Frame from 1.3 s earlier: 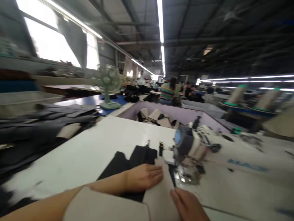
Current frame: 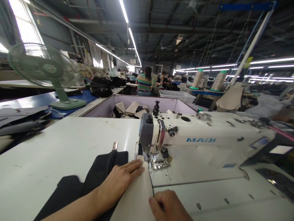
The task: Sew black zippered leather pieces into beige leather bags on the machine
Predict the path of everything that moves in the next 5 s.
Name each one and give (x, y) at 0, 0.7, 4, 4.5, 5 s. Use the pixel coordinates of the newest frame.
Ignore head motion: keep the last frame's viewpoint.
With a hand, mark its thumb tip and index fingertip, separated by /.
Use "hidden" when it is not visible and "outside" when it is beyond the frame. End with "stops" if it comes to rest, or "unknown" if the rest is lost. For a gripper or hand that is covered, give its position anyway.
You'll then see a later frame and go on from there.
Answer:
beige leather bag body: (133, 206) (136, 196) (136, 183) (124, 194) (108, 211)
left hand: (135, 177)/(146, 170) (137, 182)/(146, 167) (142, 172)/(150, 163) unknown
right hand: (150, 200)/(161, 217) (167, 189)/(158, 188) unknown

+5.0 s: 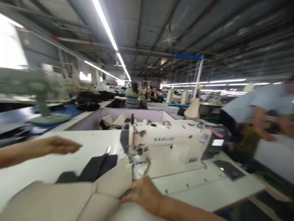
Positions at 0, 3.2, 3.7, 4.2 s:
beige leather bag body: (87, 200) hidden (66, 193) (71, 181)
black zippered leather piece: (94, 170) (94, 170) (101, 165) (104, 157)
right hand: (122, 197)/(125, 190) (140, 172)/(143, 165) (138, 185)/(126, 179) (138, 178)/(126, 176)

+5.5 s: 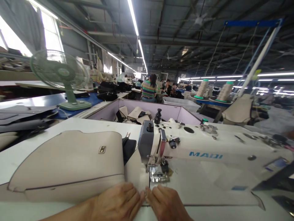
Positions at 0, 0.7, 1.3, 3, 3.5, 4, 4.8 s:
beige leather bag body: (87, 169) (92, 156) (92, 156) hidden hidden (35, 183) (66, 210)
black zippered leather piece: (129, 147) (130, 142) (129, 141) hidden hidden (83, 143) (114, 175)
left hand: (139, 204)/(144, 198) (139, 185)/(144, 182) (140, 181)/(142, 180) unknown
right hand: (149, 195)/(148, 198) (151, 185)/(147, 183) (150, 188)/(149, 193) (160, 195)/(158, 182) (165, 190)/(156, 181) (104, 200)/(76, 174) outside

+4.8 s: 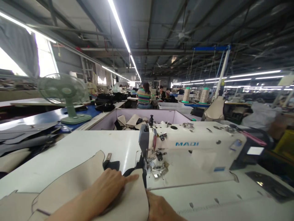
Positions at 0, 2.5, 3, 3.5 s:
beige leather bag body: (92, 193) hidden (112, 171) (112, 178)
black zippered leather piece: (122, 171) hidden (126, 157) (125, 154)

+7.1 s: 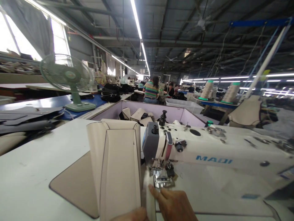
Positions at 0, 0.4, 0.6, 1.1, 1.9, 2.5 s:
beige leather bag body: (115, 172) (116, 161) (118, 155) (118, 154) (111, 154) (110, 153)
right hand: (159, 194)/(151, 187) (161, 194)/(152, 193) (159, 200)/(151, 192) (149, 188)/(152, 191) (158, 199)/(150, 196) (149, 200)/(150, 182)

